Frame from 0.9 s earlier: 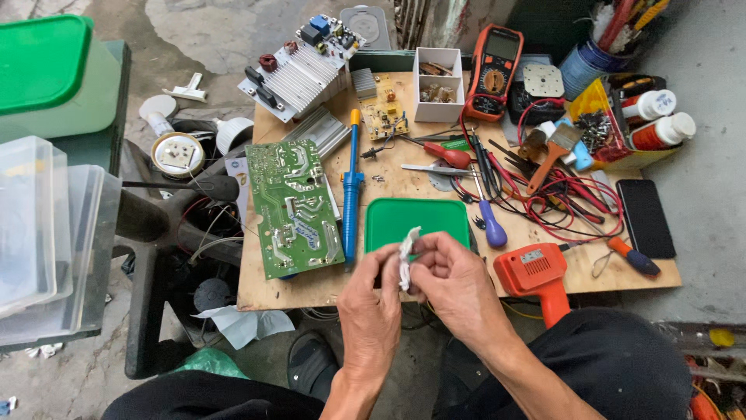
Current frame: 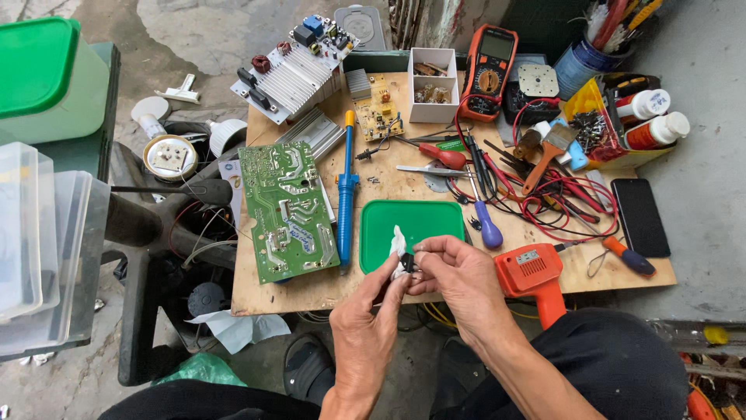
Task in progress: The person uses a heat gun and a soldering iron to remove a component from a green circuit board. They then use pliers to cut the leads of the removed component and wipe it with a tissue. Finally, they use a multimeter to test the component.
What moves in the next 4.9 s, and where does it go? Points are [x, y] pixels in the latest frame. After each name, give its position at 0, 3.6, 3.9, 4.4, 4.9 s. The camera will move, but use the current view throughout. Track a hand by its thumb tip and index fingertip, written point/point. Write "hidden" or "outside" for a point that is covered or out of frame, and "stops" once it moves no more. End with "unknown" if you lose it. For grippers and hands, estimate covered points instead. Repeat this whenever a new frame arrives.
small black electronic component: [408, 262] [410, 235] [410, 235] hidden hidden
white rounded-square LED plate: [537, 81] [355, 129] [96, 94] outside outside
left hand: [406, 284]/[396, 255] [427, 290]/[412, 310] [400, 319]/[403, 317] [61, 319]/[39, 294] outside
right hand: [416, 256]/[415, 253] [361, 133]/[366, 155] [202, 130]/[200, 141] [66, 102]/[81, 130] [35, 144]/[44, 160]

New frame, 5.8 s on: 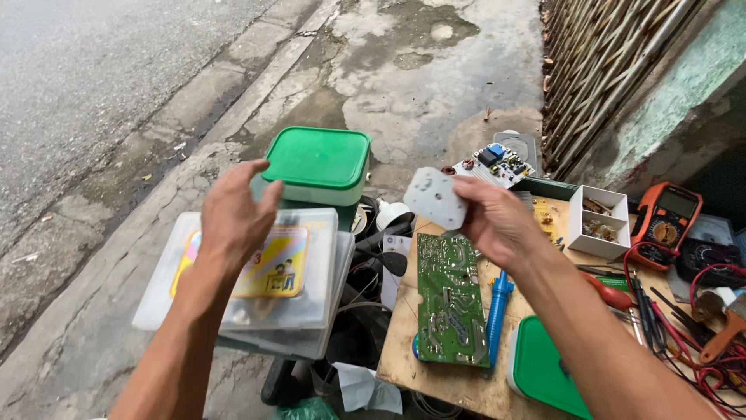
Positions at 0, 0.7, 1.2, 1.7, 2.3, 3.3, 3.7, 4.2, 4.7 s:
white rounded-square LED plate: [436, 198] [385, 246] [387, 228] [375, 126] hidden hidden hidden hidden hidden
plastic container with green lid: [318, 163] [308, 169] [311, 172] [322, 163] [322, 164] [326, 167] [319, 173] [312, 180] [317, 181]
left hand: [285, 191]/[272, 162] [374, 151]/[366, 142] [384, 121]/[366, 132] [353, 83]/[361, 129] [380, 97]/[373, 135] [282, 149]/[282, 151] [272, 164]/[275, 166] [278, 133]/[270, 164] [310, 104]/[316, 101]
right hand: [456, 185]/[449, 178] [385, 223]/[374, 196] [397, 202]/[392, 175] [379, 134]/[380, 121] [384, 151]/[378, 133] [363, 159]/[368, 175] [372, 139]/[361, 171] [369, 151]/[385, 179] [500, 200]/[514, 228]

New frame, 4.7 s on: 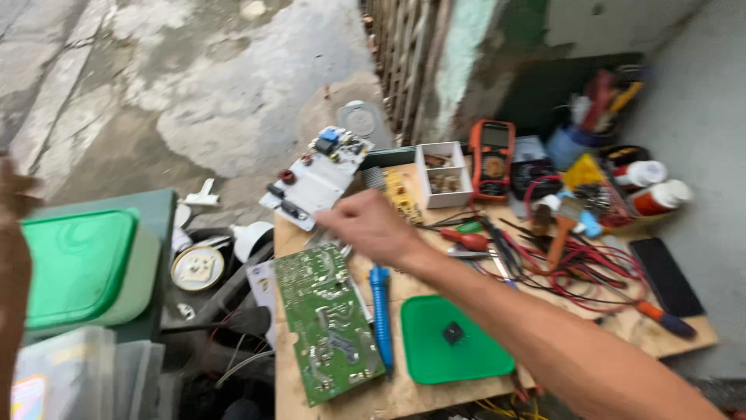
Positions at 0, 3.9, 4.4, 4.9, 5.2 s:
red multimeter probe with lead: hidden [620, 260] [637, 225] [709, 136] [724, 155]
black multimeter probe with lead: hidden hidden hidden [726, 150] [739, 169]
paintbrush with orange handle: [561, 236] [561, 236] [569, 228] [580, 219] [568, 214]
right hand: [314, 215]/[340, 242] [571, 284]/[557, 269] [650, 214]/[639, 212] [736, 139]/[729, 149] outside

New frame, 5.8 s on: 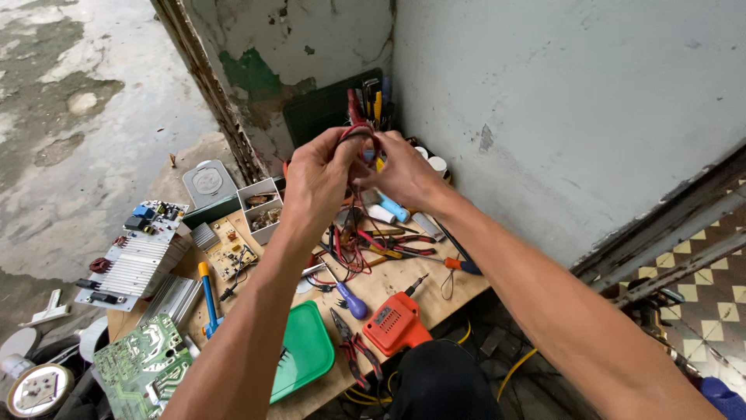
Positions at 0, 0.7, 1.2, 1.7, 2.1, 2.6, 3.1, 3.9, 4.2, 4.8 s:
red multimeter probe with lead: [360, 134] [410, 94] [294, 328] outside outside outside outside [347, 406] [302, 340] [297, 363]
black multimeter probe with lead: [353, 136] [405, 94] [286, 368] [351, 389] [283, 377] outside outside outside [221, 402] [217, 409]
left hand: [366, 139]/[379, 139] [353, 291]/[371, 290] [290, 323]/[307, 361] outside outside/[294, 405] outside outside [191, 409]/[206, 394] [230, 392]/[242, 382] [235, 390]/[241, 381]
right hand: [357, 170]/[361, 154] [402, 78]/[391, 85] [346, 410]/[306, 411] [343, 407]/[321, 404] [298, 405]/outside outside outside [359, 398]/[362, 372] [312, 335]/[305, 332] [295, 363]/[295, 355]

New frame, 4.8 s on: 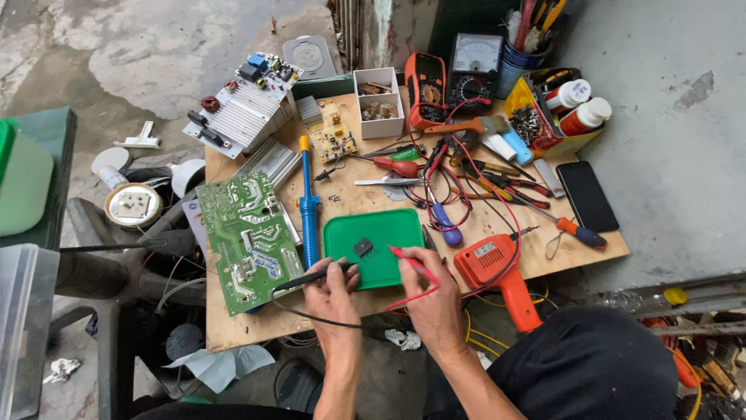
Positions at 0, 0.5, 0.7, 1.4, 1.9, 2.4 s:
red multimeter probe with lead: [413, 264] [397, 257] [403, 261] [404, 271] [396, 280] [396, 280]
black multimeter probe with lead: [310, 278] [317, 262] [310, 261] [309, 277] stops
left hand: [331, 267]/[334, 261] [332, 254]/[338, 248] [325, 252]/[333, 245] [331, 263]/[335, 257] [332, 264]/[339, 262] [333, 264]/[340, 262]
right hand: [404, 263]/[403, 256] [382, 249]/[377, 242] [388, 253]/[386, 246] [389, 263]/[386, 259] [385, 273]/[381, 266] [385, 275]/[381, 267]

